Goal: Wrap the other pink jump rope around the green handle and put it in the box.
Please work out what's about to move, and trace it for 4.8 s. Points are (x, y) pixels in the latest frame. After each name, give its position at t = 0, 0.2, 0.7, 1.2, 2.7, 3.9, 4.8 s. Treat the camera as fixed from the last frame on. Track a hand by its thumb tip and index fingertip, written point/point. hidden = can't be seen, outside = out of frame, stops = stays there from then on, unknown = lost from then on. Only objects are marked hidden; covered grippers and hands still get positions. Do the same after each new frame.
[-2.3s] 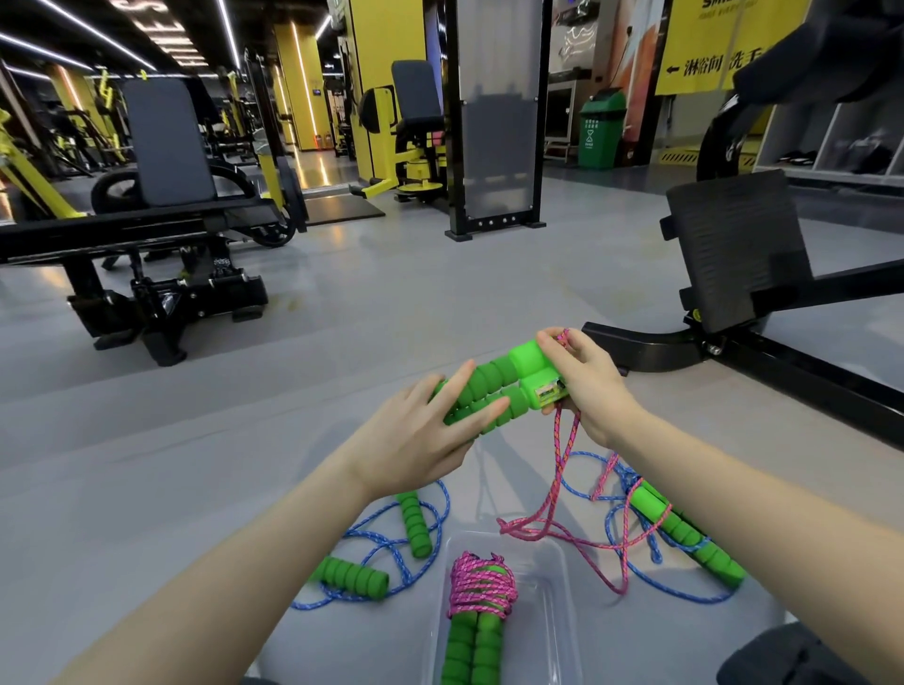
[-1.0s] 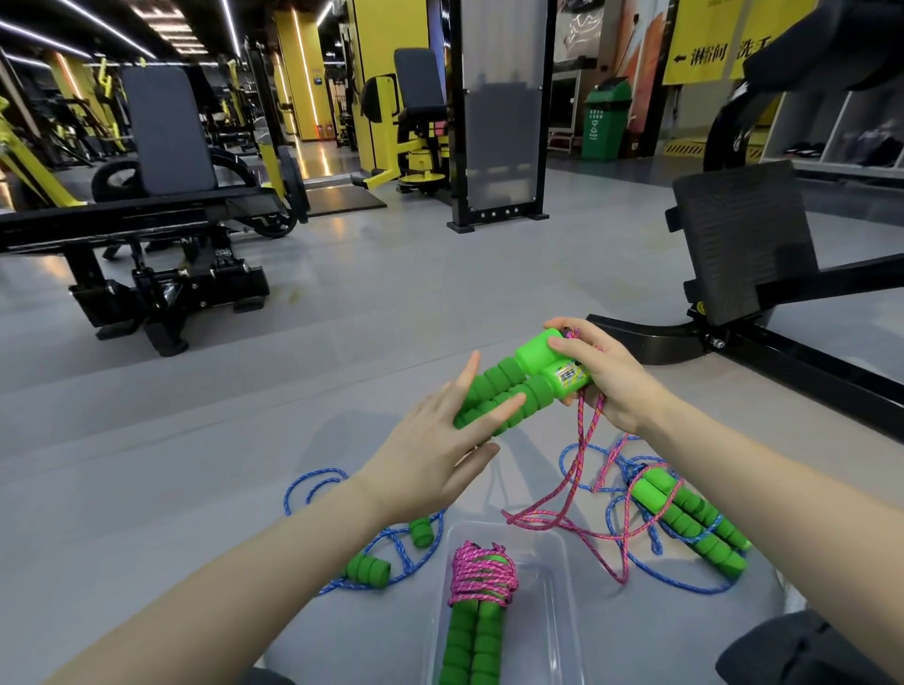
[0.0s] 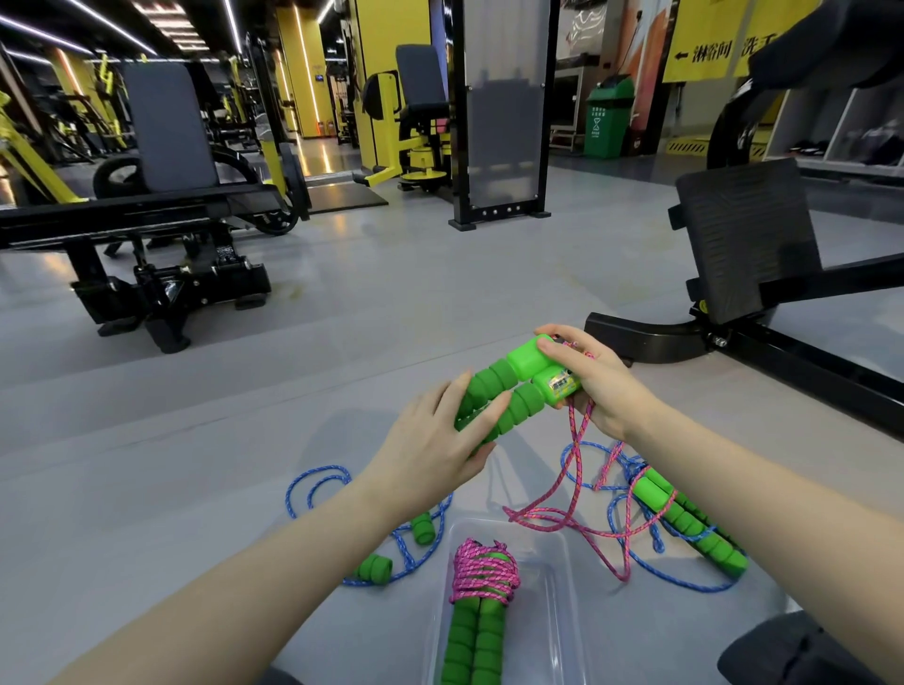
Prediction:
pink jump rope with green handles: (521, 386) (518, 392) (512, 398) (513, 396) (568, 443) (474, 397) (541, 375)
left hand: (486, 432)/(499, 387) (493, 454)/(499, 401) (464, 448)/(507, 420) (464, 423)/(499, 412) (511, 469)/(545, 461) (422, 425)/(458, 412) (483, 415)/(525, 400)
right hand: (535, 344)/(532, 336) (533, 349)/(530, 343) (527, 355)/(524, 350) (531, 353)/(524, 347) (533, 342)/(557, 377) (536, 410)/(550, 435) (564, 390)/(574, 422)

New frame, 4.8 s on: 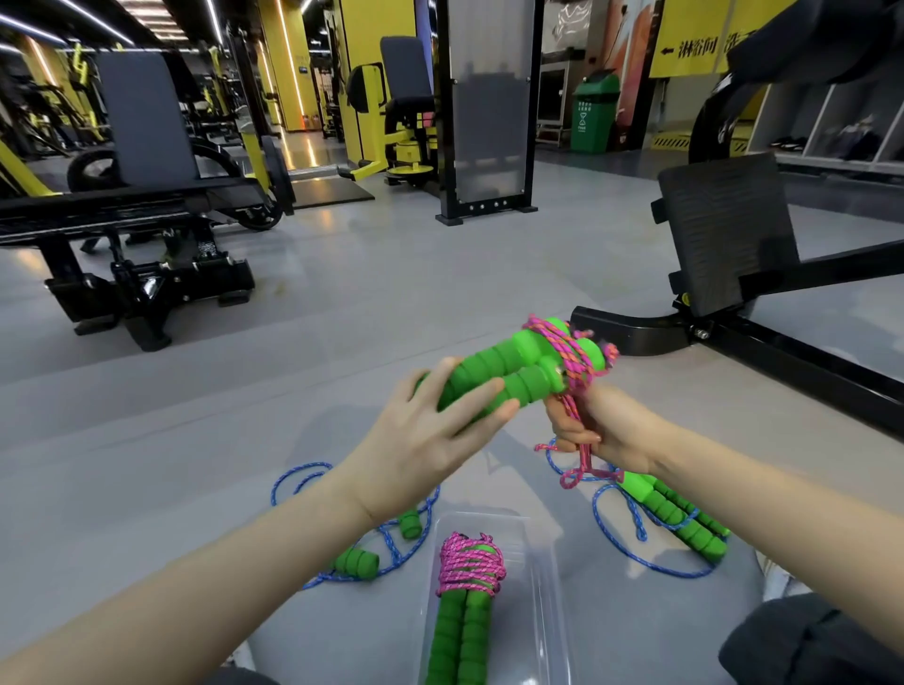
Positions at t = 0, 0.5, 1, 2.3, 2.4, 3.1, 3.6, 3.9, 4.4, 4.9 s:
pink jump rope with green handles: (523, 367) (456, 386) (610, 427) (585, 392) (574, 373) (463, 390) (628, 444) (560, 353) (480, 329) (458, 324)
left hand: (464, 408)/(506, 392) (406, 413)/(441, 399) (545, 463)/(578, 447) (523, 424)/(561, 411) (514, 409)/(554, 391) (421, 413)/(454, 404) (556, 473)/(599, 462) (496, 398)/(538, 375) (442, 385)/(468, 350) (413, 374)/(447, 342)
right hand: (546, 382)/(555, 414) (516, 393)/(534, 424) (557, 342)/(597, 384) (564, 347)/(570, 364) (560, 392)/(586, 405) (519, 385)/(545, 399) (545, 335)/(568, 382) (547, 366)/(569, 390) (526, 347)/(529, 356) (519, 357)/(540, 353)

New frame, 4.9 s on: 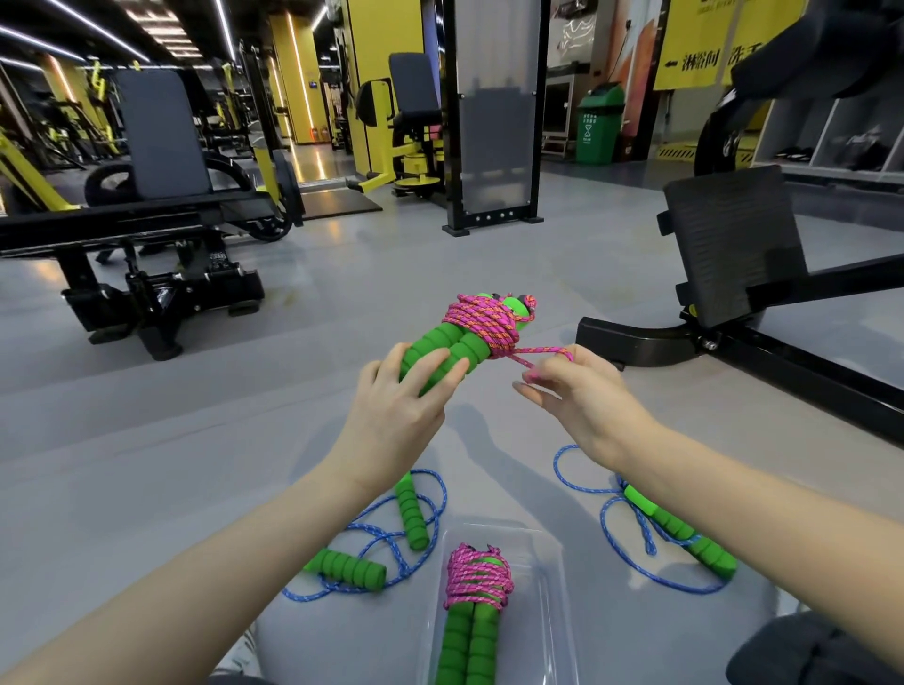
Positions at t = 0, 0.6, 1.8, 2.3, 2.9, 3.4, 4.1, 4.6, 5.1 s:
pink jump rope with green handles: (468, 338) (456, 353) (562, 439) (524, 414) (499, 371) (509, 374) (536, 422) (554, 458) (521, 506)
left hand: (424, 386)/(457, 355) (397, 406)/(441, 365) (502, 453)/(536, 444) (516, 457)/(558, 438) (521, 416)/(537, 391) (501, 413)/(514, 386) (489, 433)/(518, 410) (494, 466)/(537, 447) (445, 488)/(502, 468)
right hand: (528, 370)/(549, 367) (517, 389)/(520, 381) (537, 411)/(531, 416) (522, 388)/(527, 411) (508, 377)/(501, 395) (505, 376)/(492, 394) (522, 417)/(494, 376) (530, 467)/(516, 458) (503, 494)/(492, 493)

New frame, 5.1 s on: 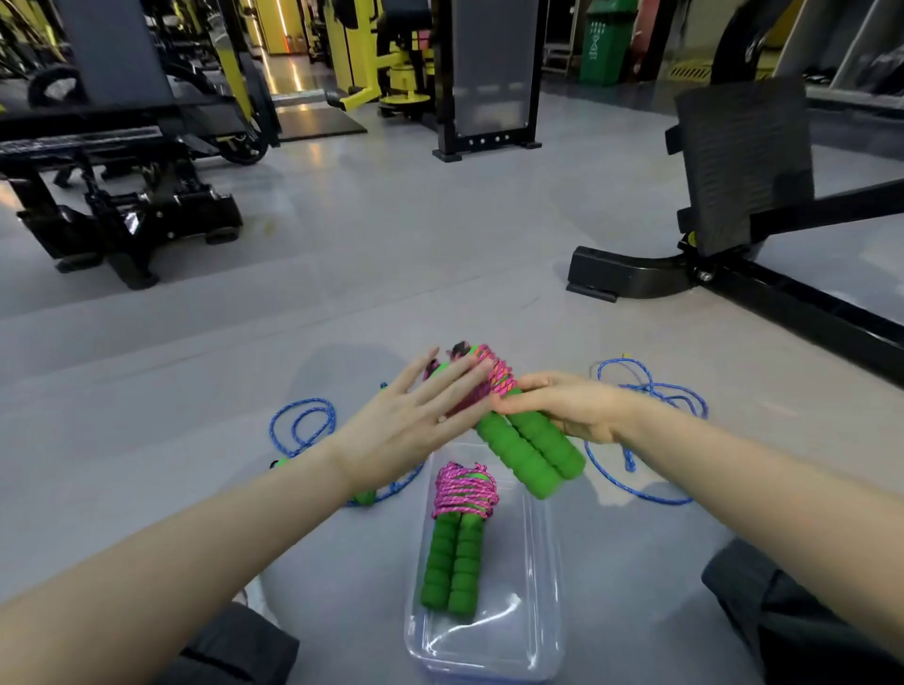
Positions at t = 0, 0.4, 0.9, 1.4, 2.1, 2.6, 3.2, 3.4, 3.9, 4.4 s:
pink jump rope with green handles: (508, 421) (495, 514) (500, 520) (508, 520) (510, 465) (518, 553) (516, 539) (517, 534) (524, 533) (536, 532)
clear plastic box: (486, 565) (486, 565) (486, 565) (486, 565) (486, 565) (486, 565) (486, 565) (486, 565) (498, 566) (518, 569)
left hand: (433, 404)/(491, 385) (528, 437)/(452, 364) (516, 441)/(502, 437) (516, 496)/(502, 425) (492, 507)/(492, 416) (469, 583)/(506, 573) (497, 567)/(522, 575) (499, 569)/(511, 577) (509, 568)/(518, 575) (523, 558)/(535, 572)
right hand: (491, 410)/(480, 410) (482, 501)/(472, 491) (483, 499)/(497, 459) (515, 500)/(527, 456) (516, 448)/(509, 414) (505, 521)/(495, 537) (531, 530)/(483, 500) (533, 510)/(491, 470) (488, 505)/(480, 476) (477, 508)/(471, 475)

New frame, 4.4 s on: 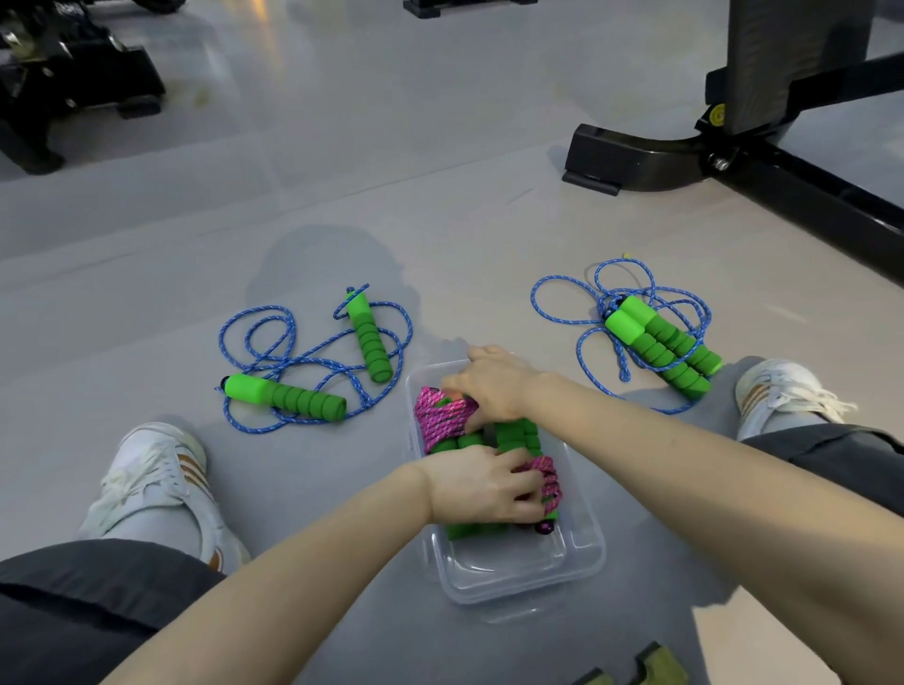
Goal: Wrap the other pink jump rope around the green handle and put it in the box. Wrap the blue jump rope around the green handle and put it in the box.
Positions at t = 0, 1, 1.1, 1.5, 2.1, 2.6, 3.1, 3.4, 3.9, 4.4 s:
pink jump rope with green handles: (524, 449) (510, 441) (510, 442) (509, 439) (509, 462) (511, 470) (506, 467) (516, 454) stops
pink jump rope with green handles: (452, 445) (463, 463) (463, 463) (462, 459) (460, 475) (461, 478) (457, 470) (449, 460) stops
blue jump rope with green handles: (311, 370) (311, 370) (311, 370) (311, 370) (311, 370) (311, 370) (311, 370) (311, 370) (313, 365) (348, 176)
left hand: (510, 477)/(521, 489) (476, 502)/(493, 461) (477, 501)/(488, 465) (471, 494)/(479, 468) (489, 516)/(479, 394) (495, 514)/(473, 387) (499, 521)/(485, 386) (364, 387)/(361, 370) (315, 393)/(330, 380) (291, 257)/(329, 191)
right hand: (458, 424)/(451, 389) (504, 525)/(515, 507) (506, 529)/(519, 511) (514, 538)/(514, 523) (489, 501)/(479, 397) (481, 508)/(475, 390) (478, 513)/(474, 392) (422, 358)/(421, 360) (374, 359)/(378, 352) (353, 192)/(337, 197)

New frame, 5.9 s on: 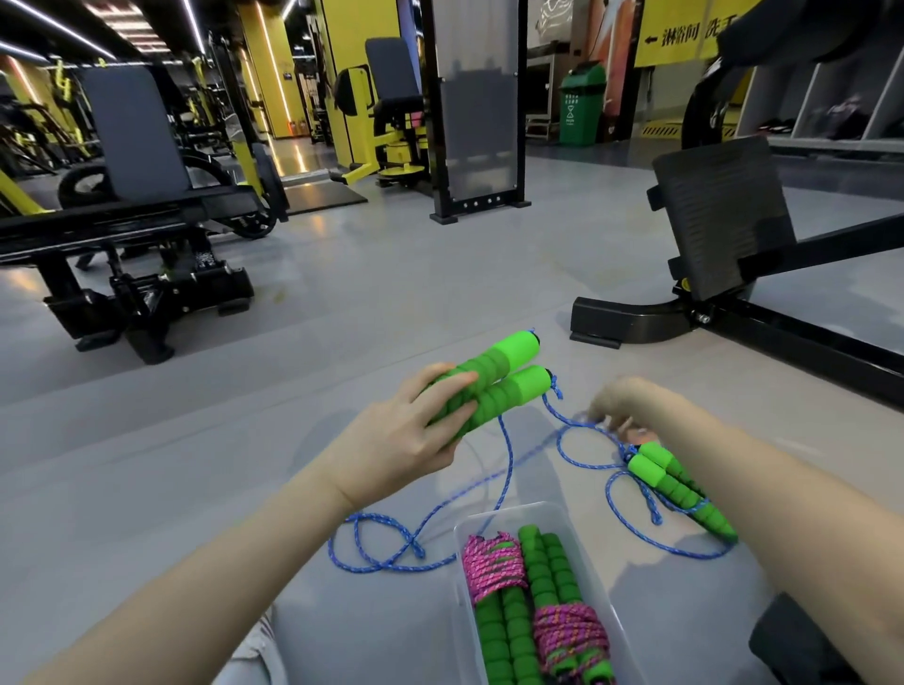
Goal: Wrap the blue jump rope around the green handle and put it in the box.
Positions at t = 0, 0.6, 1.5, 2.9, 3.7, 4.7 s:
blue jump rope with green handles: (492, 383) (501, 411) (497, 422) (399, 376) (452, 371) (469, 360)
left hand: (454, 419)/(466, 398) (463, 438)/(473, 415) (440, 443)/(484, 412) (336, 393)/(369, 375) (391, 393)/(422, 367) (417, 378)/(445, 360)
right hand: (592, 422)/(602, 426) (531, 428)/(507, 384) (524, 456)/(518, 406) (566, 361)/(558, 362) (506, 418)/(494, 352) (509, 425)/(510, 435)

